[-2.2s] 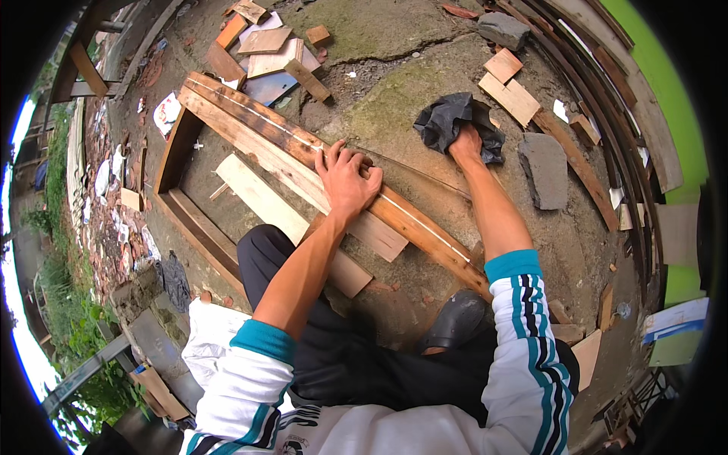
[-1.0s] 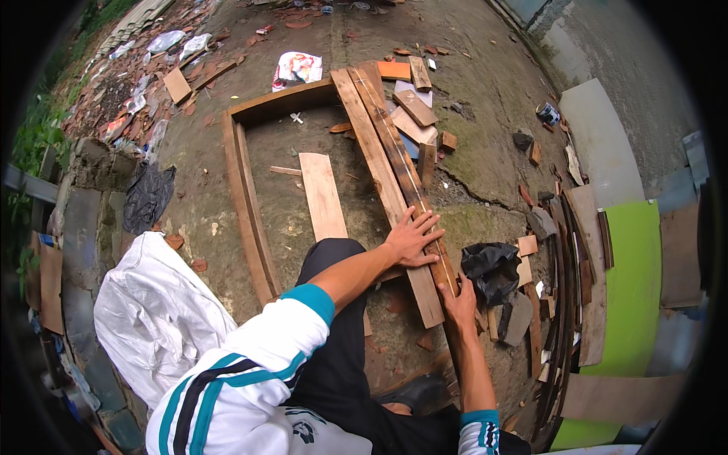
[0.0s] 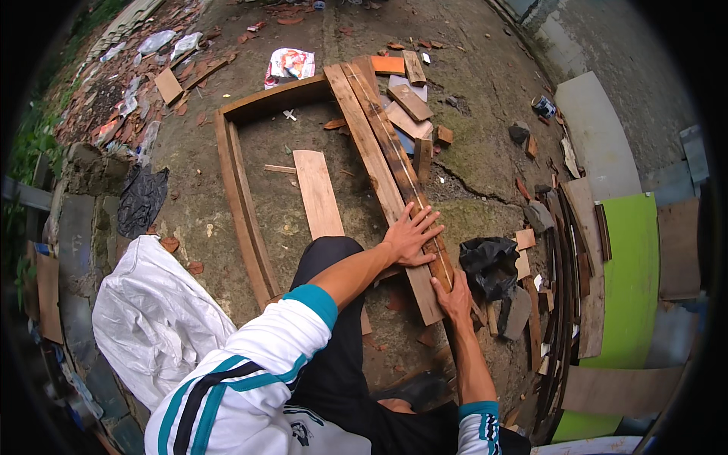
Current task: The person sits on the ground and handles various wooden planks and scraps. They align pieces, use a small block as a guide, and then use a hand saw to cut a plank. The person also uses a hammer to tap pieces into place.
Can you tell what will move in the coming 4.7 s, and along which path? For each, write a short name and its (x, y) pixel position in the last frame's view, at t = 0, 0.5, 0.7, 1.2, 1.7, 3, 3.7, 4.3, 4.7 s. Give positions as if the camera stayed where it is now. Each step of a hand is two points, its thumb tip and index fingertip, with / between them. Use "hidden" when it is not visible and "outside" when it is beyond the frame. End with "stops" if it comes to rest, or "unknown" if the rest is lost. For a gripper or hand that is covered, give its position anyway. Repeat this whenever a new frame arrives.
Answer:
long dark wooden beam with white line: (422, 210) (421, 211) (421, 211) (422, 214) (425, 227) (430, 251) stops
long pale wooden plank: (384, 187) (385, 187) (386, 187) (388, 189) (392, 202) (392, 208) stops
right hand: (434, 280)/(452, 269) (434, 280)/(451, 271) (435, 279)/(452, 272) (432, 280)/(451, 271) (437, 275)/(448, 267) (505, 348)/(501, 343) (386, 351)/(386, 348) (502, 297)/(499, 293) (506, 288)/(506, 287)

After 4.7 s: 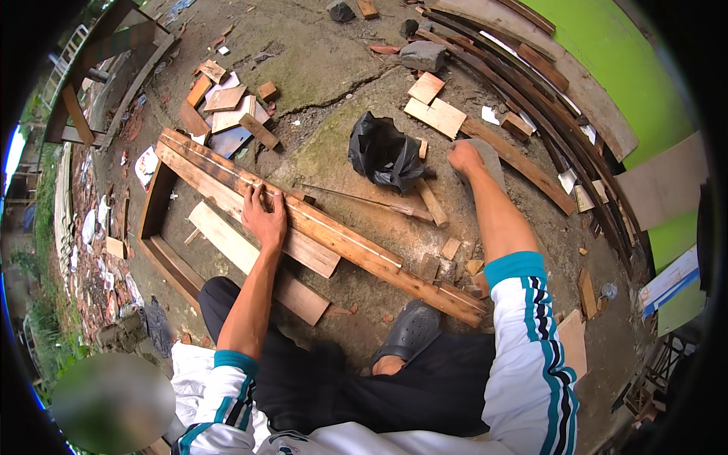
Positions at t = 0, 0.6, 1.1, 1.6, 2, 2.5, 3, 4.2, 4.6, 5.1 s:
small notched plywood piece: (436, 116) (427, 113) (432, 120) (374, 85) (285, 150) (253, 223) (250, 273) (227, 296) (226, 298) (277, 227)
left hand: (278, 193)/(260, 185) (281, 199)/(264, 189) (282, 198)/(264, 188) (289, 193)/(266, 185) (276, 177)/(279, 177) (245, 211)/(261, 212) (243, 221)/(253, 225) (216, 250)/(223, 255) (212, 250)/(219, 253) (154, 250)/(163, 259)
right hand: (450, 153)/(455, 150) (428, 105)/(448, 98) (430, 116)/(436, 104) (398, 63)/(394, 70) (327, 114)/(314, 122) (320, 185)/(319, 189) (300, 263)/(318, 251) (289, 267)/(304, 247) (285, 262)/(300, 243) (325, 214)/(342, 207)

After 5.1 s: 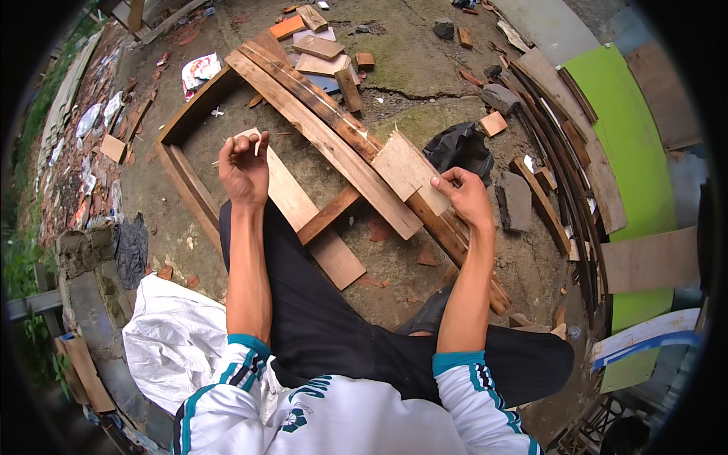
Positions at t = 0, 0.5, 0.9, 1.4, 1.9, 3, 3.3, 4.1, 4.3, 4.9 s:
small notched plywood piece: (409, 172) (368, 163) (378, 158) (376, 161) (375, 165) (374, 165) (373, 161) stops
left hand: (227, 138)/(235, 153) (362, 149)/(338, 144) (375, 150)/(366, 130) (351, 174)/(337, 165) (358, 206)/(344, 178) (358, 206)/(341, 184) (358, 201)/(340, 180) (355, 199)/(339, 179) (357, 201)/(339, 178) (359, 153)/(339, 147)
right hand: (433, 180)/(442, 181) (368, 185)/(365, 189) (409, 172)/(418, 168) (399, 156)/(417, 151) (396, 157)/(406, 149) (393, 158)/(404, 156) (392, 155)/(405, 152) stops

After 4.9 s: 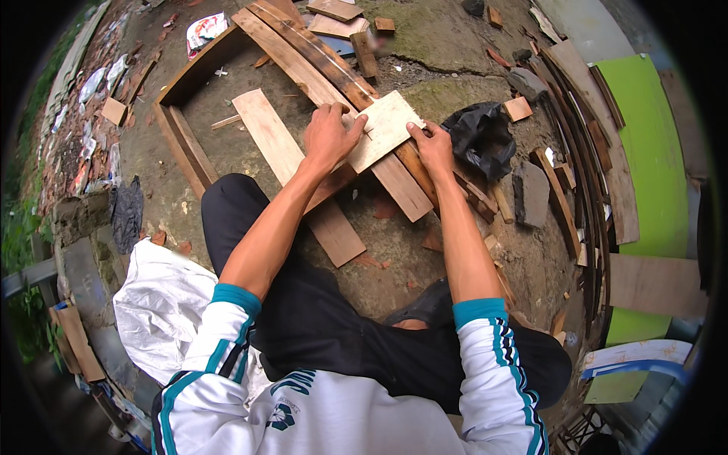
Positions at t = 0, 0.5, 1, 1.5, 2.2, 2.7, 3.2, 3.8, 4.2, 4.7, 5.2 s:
small notched plywood piece: (382, 130) (389, 129) (391, 130) stops
left hand: (370, 121)/(348, 113) (398, 124)/(382, 96) (403, 125)/(381, 100) (407, 125)/(386, 95) (406, 124)/(414, 104) stops
right hand: (409, 124)/(422, 122) (408, 126)/(418, 125) (409, 129)/(420, 129) (409, 131)/(420, 132) (445, 142)/(447, 134) (426, 151)/(427, 152) (392, 165)/(395, 164) (422, 133)/(428, 138) (414, 133)/(424, 138) (414, 132)/(426, 138) (425, 136)/(432, 137)

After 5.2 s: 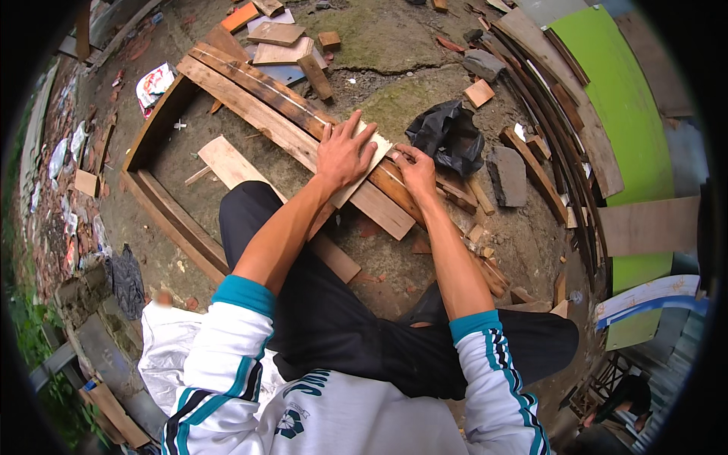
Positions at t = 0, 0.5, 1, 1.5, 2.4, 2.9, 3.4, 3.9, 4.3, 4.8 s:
right hand: (393, 152)/(399, 149) (365, 188)/(364, 186) (357, 194)/(362, 188) (361, 190)/(365, 187) (363, 189)/(364, 184) (359, 194)/(358, 194) (359, 193)/(360, 192) (394, 154)/(397, 152) (376, 170)/(381, 167) (373, 174)/(378, 171)

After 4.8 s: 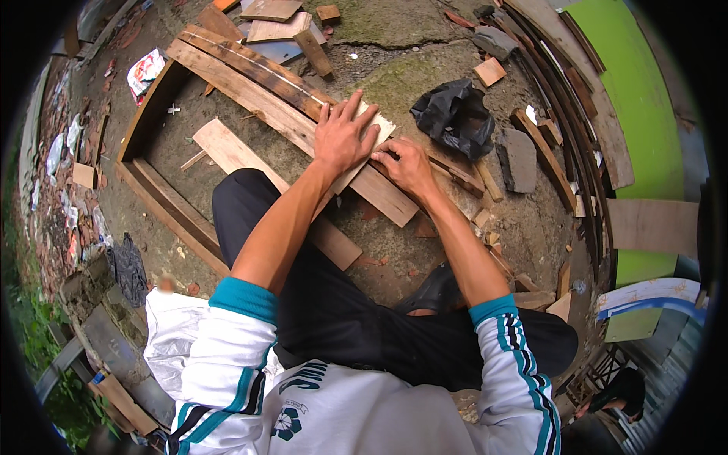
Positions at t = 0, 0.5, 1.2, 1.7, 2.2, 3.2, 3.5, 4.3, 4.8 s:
right hand: (375, 156)/(379, 152) (382, 147)/(387, 145) (383, 152)/(386, 148) (377, 156)/(380, 154) (409, 127)/(412, 127) (376, 171)/(375, 166) (364, 180)/(363, 176) (361, 178)/(362, 176) (386, 149)/(388, 148)

